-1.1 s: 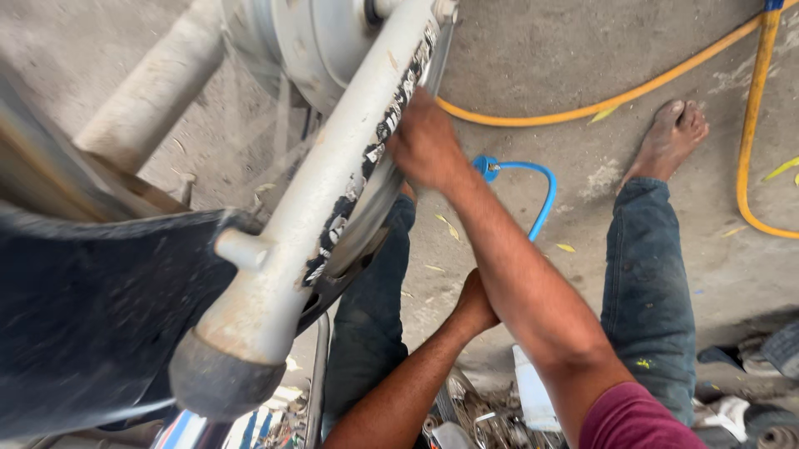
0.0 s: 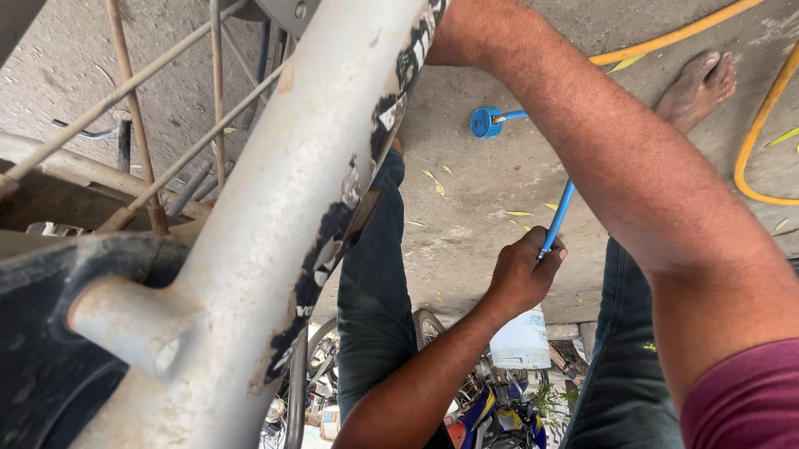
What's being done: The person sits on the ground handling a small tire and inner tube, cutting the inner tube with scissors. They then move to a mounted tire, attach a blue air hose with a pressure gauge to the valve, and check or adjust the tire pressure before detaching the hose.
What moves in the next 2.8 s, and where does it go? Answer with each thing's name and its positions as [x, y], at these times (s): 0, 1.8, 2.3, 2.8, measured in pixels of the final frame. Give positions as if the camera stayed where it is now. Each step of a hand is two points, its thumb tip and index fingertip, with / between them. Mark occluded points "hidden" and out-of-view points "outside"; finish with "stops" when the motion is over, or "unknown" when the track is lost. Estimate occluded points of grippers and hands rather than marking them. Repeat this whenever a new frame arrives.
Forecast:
left hand: [562, 251]/[556, 247] [580, 251]/[572, 251] [579, 249]/[575, 248] [567, 235]/[568, 234]

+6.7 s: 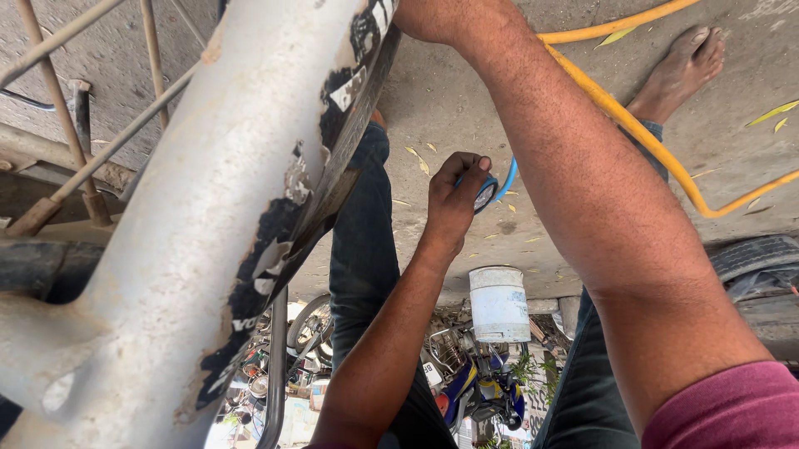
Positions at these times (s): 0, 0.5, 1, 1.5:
right hand: [388, 7]/[396, 8] outside outside outside

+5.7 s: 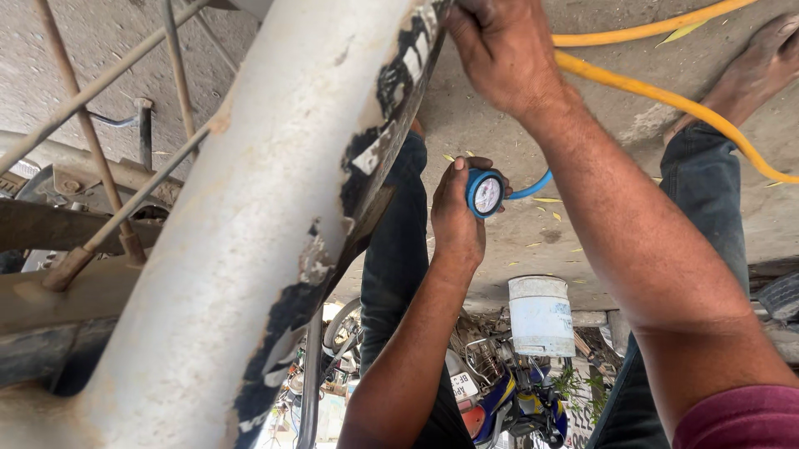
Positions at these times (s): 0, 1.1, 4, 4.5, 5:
blue pressure gauge with short hose: [486, 193] [503, 191] [516, 208] [516, 210] [528, 199]
yellow air hose with blue nozzle: [674, 101] [668, 130] hidden hidden [741, 136]
left hand: [456, 161]/[485, 164] [477, 154]/[505, 161] [500, 174]/[519, 180] [501, 175]/[522, 182] [523, 167]/[533, 174]

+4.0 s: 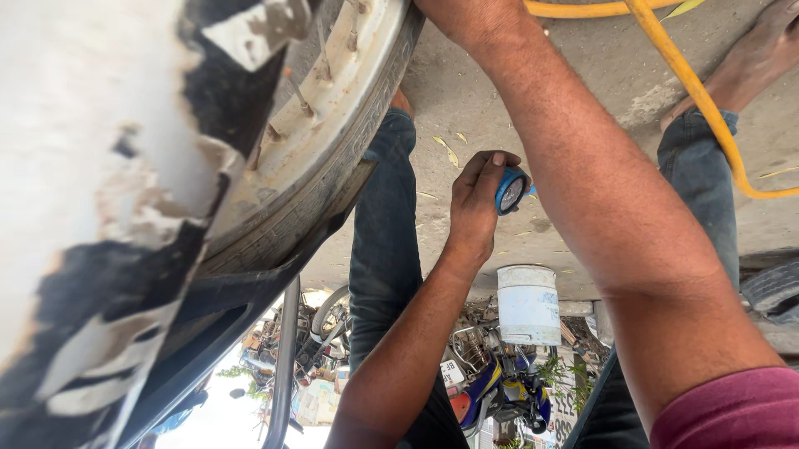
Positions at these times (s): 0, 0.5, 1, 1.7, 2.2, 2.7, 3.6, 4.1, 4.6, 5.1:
blue pressure gauge with short hose: [511, 192] [511, 194] [523, 183] [773, 326] [531, 381] [494, 404] [322, 390] [240, 366] [126, 347] [136, 356]
yellow air hose with blue nozzle: hidden hidden [754, 122] outside [789, 395] [411, 411] [294, 379] [208, 383] [275, 371] [255, 327]
left hand: [496, 156]/[516, 163] [496, 156]/[518, 165] [520, 149]/[529, 157] outside/[769, 327] [512, 375]/[520, 368] [475, 394]/[486, 392] [310, 384]/[315, 382] [233, 362]/[236, 362] [128, 344]/[126, 341] [143, 357]/[136, 352]

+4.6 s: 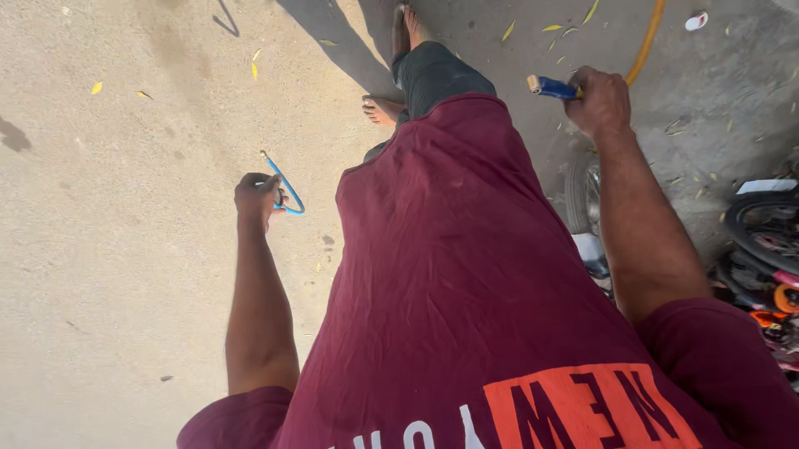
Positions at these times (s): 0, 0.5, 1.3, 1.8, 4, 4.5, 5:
blue pressure gauge with short hose: [276, 196] [291, 57] [279, 32] [273, 22] outside outside outside
yellow air hose with blue nozzle: [645, 50] [517, 48] [366, 21] [366, 21] [366, 21] [366, 21] [338, 15]
left hand: [279, 176]/[274, 180] [309, 66]/[291, 52] [293, 44]/[285, 47] [282, 6]/[280, 17] outside outside outside
right hand: [571, 94]/[576, 85] [450, 92]/[455, 80] outside outside unknown

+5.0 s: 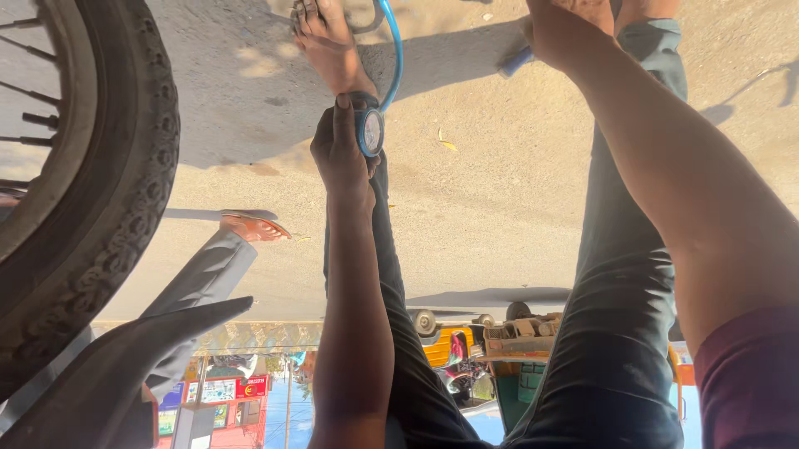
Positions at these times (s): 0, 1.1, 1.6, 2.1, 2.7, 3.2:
blue pressure gauge with short hose: [371, 130] [398, 131] [396, 59] [401, 70] [401, 65] [410, 56]
yellow air hose with blue nozzle: [517, 60] hidden hidden hidden hidden outside
left hand: [340, 97]/[365, 109] [377, 106]/[390, 111] [375, 115]/[383, 107] [372, 132]/[383, 125] [367, 148]/[381, 144] [361, 109]/[376, 107]

